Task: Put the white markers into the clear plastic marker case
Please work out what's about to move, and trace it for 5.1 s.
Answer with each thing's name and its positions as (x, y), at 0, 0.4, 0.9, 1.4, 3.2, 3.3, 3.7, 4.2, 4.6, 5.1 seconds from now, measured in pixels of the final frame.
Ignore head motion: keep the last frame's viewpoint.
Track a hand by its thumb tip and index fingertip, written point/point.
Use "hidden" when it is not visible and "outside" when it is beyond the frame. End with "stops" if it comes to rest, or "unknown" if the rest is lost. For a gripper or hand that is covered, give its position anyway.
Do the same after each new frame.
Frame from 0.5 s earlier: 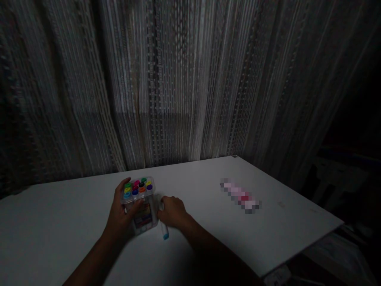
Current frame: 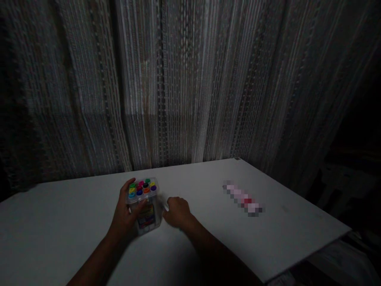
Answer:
white marker with light blue cap: (168, 209) (169, 213) (168, 212) (168, 212) (170, 211) (169, 206) (168, 184) (162, 173) (147, 167) (144, 159)
right hand: (165, 210)/(167, 206) (164, 210)/(167, 206) (164, 210)/(167, 206) (164, 209)/(167, 206) (171, 217)/(171, 209) unknown

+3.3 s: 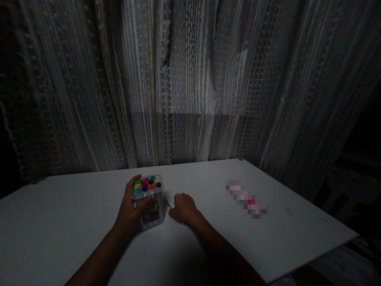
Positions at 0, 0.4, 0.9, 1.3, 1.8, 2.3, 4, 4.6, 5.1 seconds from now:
clear plastic marker case: (149, 203) (150, 204) (147, 203) (143, 205) (141, 206) (139, 207) (154, 208) (173, 186) (196, 159)
white marker with light blue cap: (172, 203) (171, 181) (170, 170) (159, 164) (158, 157) (154, 174) hidden hidden hidden
bunch of white markers: hidden hidden hidden hidden hidden hidden (155, 206) (172, 181) (196, 156)
left hand: (151, 193)/(140, 176) (151, 193)/(141, 176) (151, 193)/(140, 175) (150, 194)/(141, 175) (150, 194)/(141, 175) (151, 195)/(139, 173) (151, 210)/(150, 193) (167, 206)/(164, 189) (161, 213)/(164, 205)

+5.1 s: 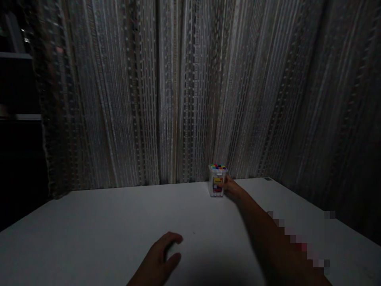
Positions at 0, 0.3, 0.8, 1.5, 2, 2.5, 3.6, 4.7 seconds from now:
clear plastic marker case: (217, 181) (217, 181) (220, 185) (220, 185) (220, 185) (220, 185) (213, 180) (193, 255)
smartphone with pink screen: (298, 244) (298, 244) (298, 244) (285, 232) (287, 233) (286, 232) (291, 235) (291, 235)
bunch of white markers: (217, 178) (216, 178) (220, 181) (220, 181) (220, 181) (220, 181) (213, 178) (196, 259)
left hand: (179, 255)/(182, 241) (179, 253)/(182, 243) (178, 251)/(178, 245) (177, 248)/(178, 245) (177, 248)/(177, 246) (178, 247)/(178, 246) (178, 243)/(178, 248) (198, 244)/(194, 216)
right hand: (217, 185)/(218, 177) (216, 192)/(219, 181) (285, 275)/(276, 248) (302, 249)/(310, 237) (305, 253)/(310, 239) (293, 239)/(296, 224) (210, 188)/(217, 183) (212, 205)/(200, 207)

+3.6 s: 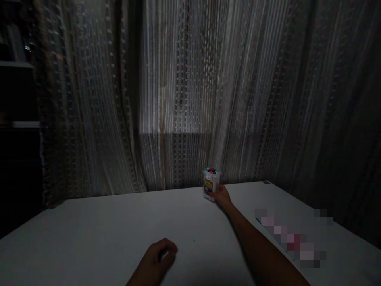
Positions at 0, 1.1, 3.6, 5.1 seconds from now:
clear plastic marker case: (211, 184) (191, 262) (140, 258) hidden
bunch of white markers: (211, 182) (193, 266) hidden (190, 256)
left hand: (176, 250)/(176, 255) (195, 251)/(191, 222) (119, 248)/(113, 232) unknown
right hand: (208, 192)/(215, 187) (210, 210)/(198, 212) unknown

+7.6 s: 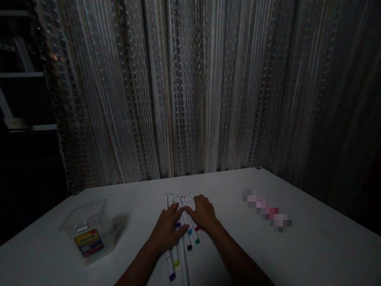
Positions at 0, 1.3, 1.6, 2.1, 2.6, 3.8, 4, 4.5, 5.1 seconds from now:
bunch of white markers: (182, 226) (181, 226) (181, 225) (180, 226) (181, 225) (181, 222) (178, 222) (176, 222) (176, 226)
left hand: (185, 225)/(182, 208) (179, 204)/(177, 199) (177, 198)/(174, 200) (158, 214)/(156, 219) (173, 221)/(172, 211) (171, 216)/(172, 208) (169, 214)/(171, 212) (168, 215)/(169, 209) (176, 238)/(172, 214)
right hand: (187, 206)/(193, 199) (183, 215)/(188, 200) (182, 216)/(188, 205) (184, 214)/(188, 206) (184, 210)/(190, 200) (178, 235)/(184, 201) (177, 226)/(185, 199) (172, 232)/(181, 200) (171, 210)/(180, 195)

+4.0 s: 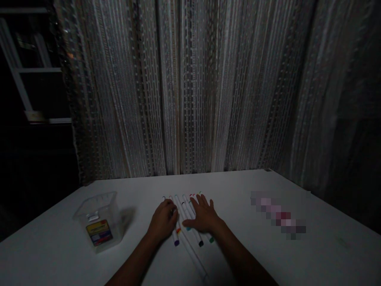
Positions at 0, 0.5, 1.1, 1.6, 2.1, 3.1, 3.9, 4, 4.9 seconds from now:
bunch of white markers: (185, 221) (183, 220) (184, 224) (190, 222) (191, 223) (192, 223) (195, 222) (195, 222) (192, 221)
left hand: (176, 212)/(178, 210) (175, 213)/(176, 206) (183, 236)/(178, 212) (191, 218)/(187, 205) (188, 214)/(186, 203) (192, 211)/(190, 202) (188, 218)/(188, 207) (187, 217)/(188, 206) (179, 201)/(180, 192)
right hand: (183, 224)/(191, 198) (178, 230)/(187, 199) (178, 208)/(187, 193) (194, 204)/(199, 195) (192, 206)/(198, 194) (194, 209)/(198, 192) (204, 201)/(207, 198) (205, 201)/(208, 198) (217, 199)/(216, 197)

